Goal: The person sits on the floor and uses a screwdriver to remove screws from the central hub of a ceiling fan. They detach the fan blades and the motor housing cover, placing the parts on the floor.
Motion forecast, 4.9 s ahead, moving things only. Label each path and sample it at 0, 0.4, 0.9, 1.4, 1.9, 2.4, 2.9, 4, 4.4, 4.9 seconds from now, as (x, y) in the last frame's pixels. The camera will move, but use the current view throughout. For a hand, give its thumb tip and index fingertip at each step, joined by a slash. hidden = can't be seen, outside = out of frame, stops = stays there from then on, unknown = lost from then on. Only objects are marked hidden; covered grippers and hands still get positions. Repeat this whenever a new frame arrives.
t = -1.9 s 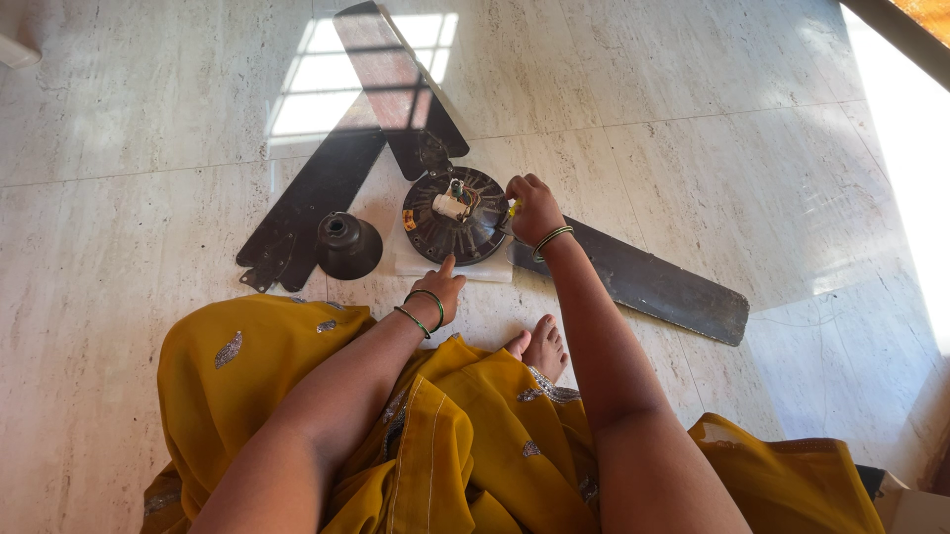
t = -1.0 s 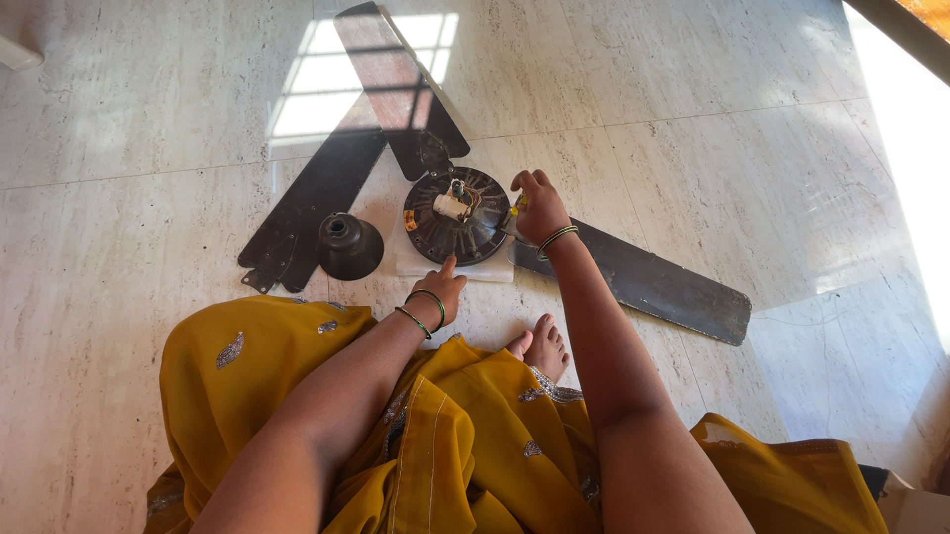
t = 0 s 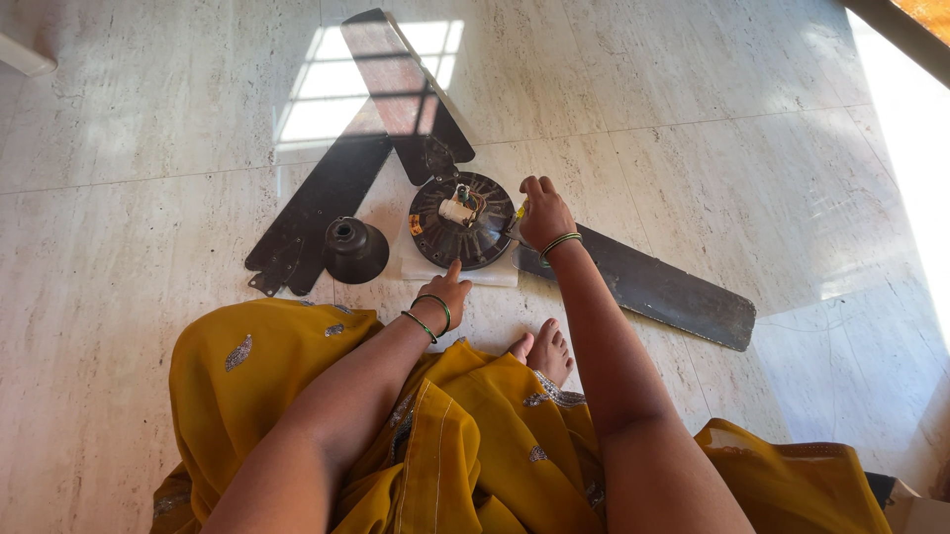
yellow-handled screwdriver: (518, 215) (522, 213) (518, 217) (527, 209) (522, 227) (539, 268) hidden hidden hidden (531, 326)
left hand: (457, 309)/(464, 290) (454, 308)/(463, 290) (456, 310)/(463, 293) (456, 309)/(466, 288) (458, 310)/(466, 293) (459, 311)/(467, 291) (458, 310)/(467, 290) (450, 289)/(459, 276) (455, 288)/(459, 276) (459, 288)/(462, 275)
right hand: (529, 203)/(523, 193) (515, 207)/(525, 194) (524, 202)/(528, 197) (542, 204)/(526, 187) (533, 208)/(530, 200) (543, 221)/(536, 215) (510, 236)/(512, 234) (464, 309)/(464, 305) (458, 325)/(458, 314) (527, 268)/(511, 294)

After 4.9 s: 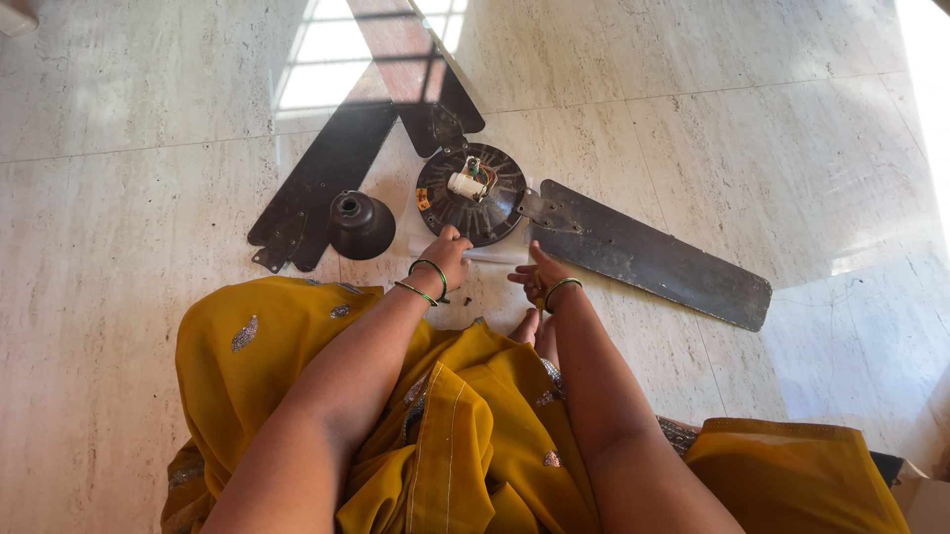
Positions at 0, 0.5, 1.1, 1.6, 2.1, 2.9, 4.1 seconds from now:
yellow-handled screwdriver: (537, 301) (555, 269) (535, 251) (544, 255) (549, 274) (557, 278) hidden
dark brown fan blade: (649, 258) (652, 238) (535, 106) (342, 94) (278, 173) (320, 174) (313, 180)
left hand: (466, 263)/(469, 250) (471, 242)/(463, 210) (413, 192)/(418, 182) (249, 174)/(241, 156) (206, 243)/(204, 230) (278, 208)/(266, 187) (469, 245)/(423, 214)
right hand: (535, 243)/(518, 269) (592, 220)/(589, 232) (510, 193)/(515, 197) (510, 192)/(502, 194) (517, 217)/(514, 221) (532, 216)/(538, 214) (525, 198)/(529, 200)

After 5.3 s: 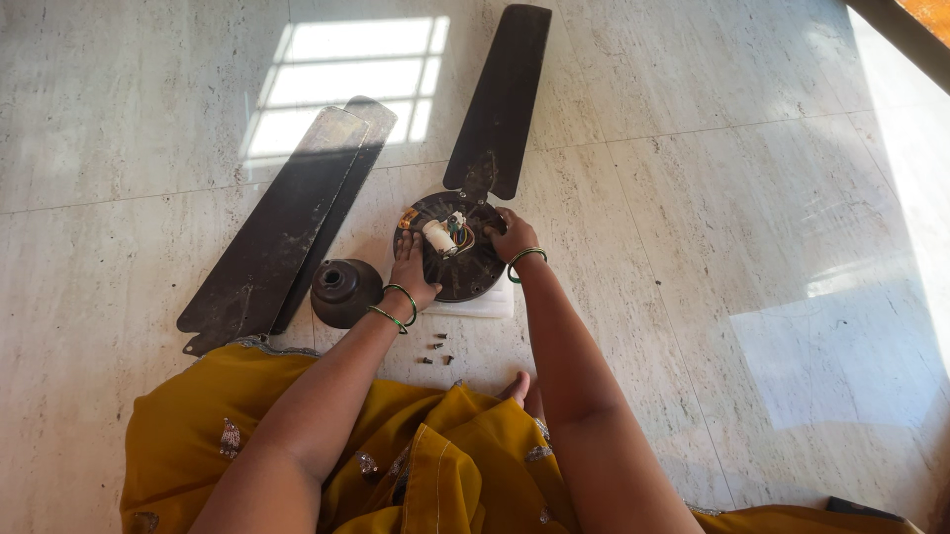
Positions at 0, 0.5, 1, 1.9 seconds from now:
yellow-handled screwdriver: hidden (512, 325) (461, 344) (547, 369)
left hand: (440, 287)/(413, 233) (413, 265)/(406, 230) (423, 270)/(408, 235) (448, 351)/(467, 287)
right hand: (488, 231)/(499, 210) (497, 268)/(518, 257) (465, 277)/(481, 286) (513, 288)/(537, 273)

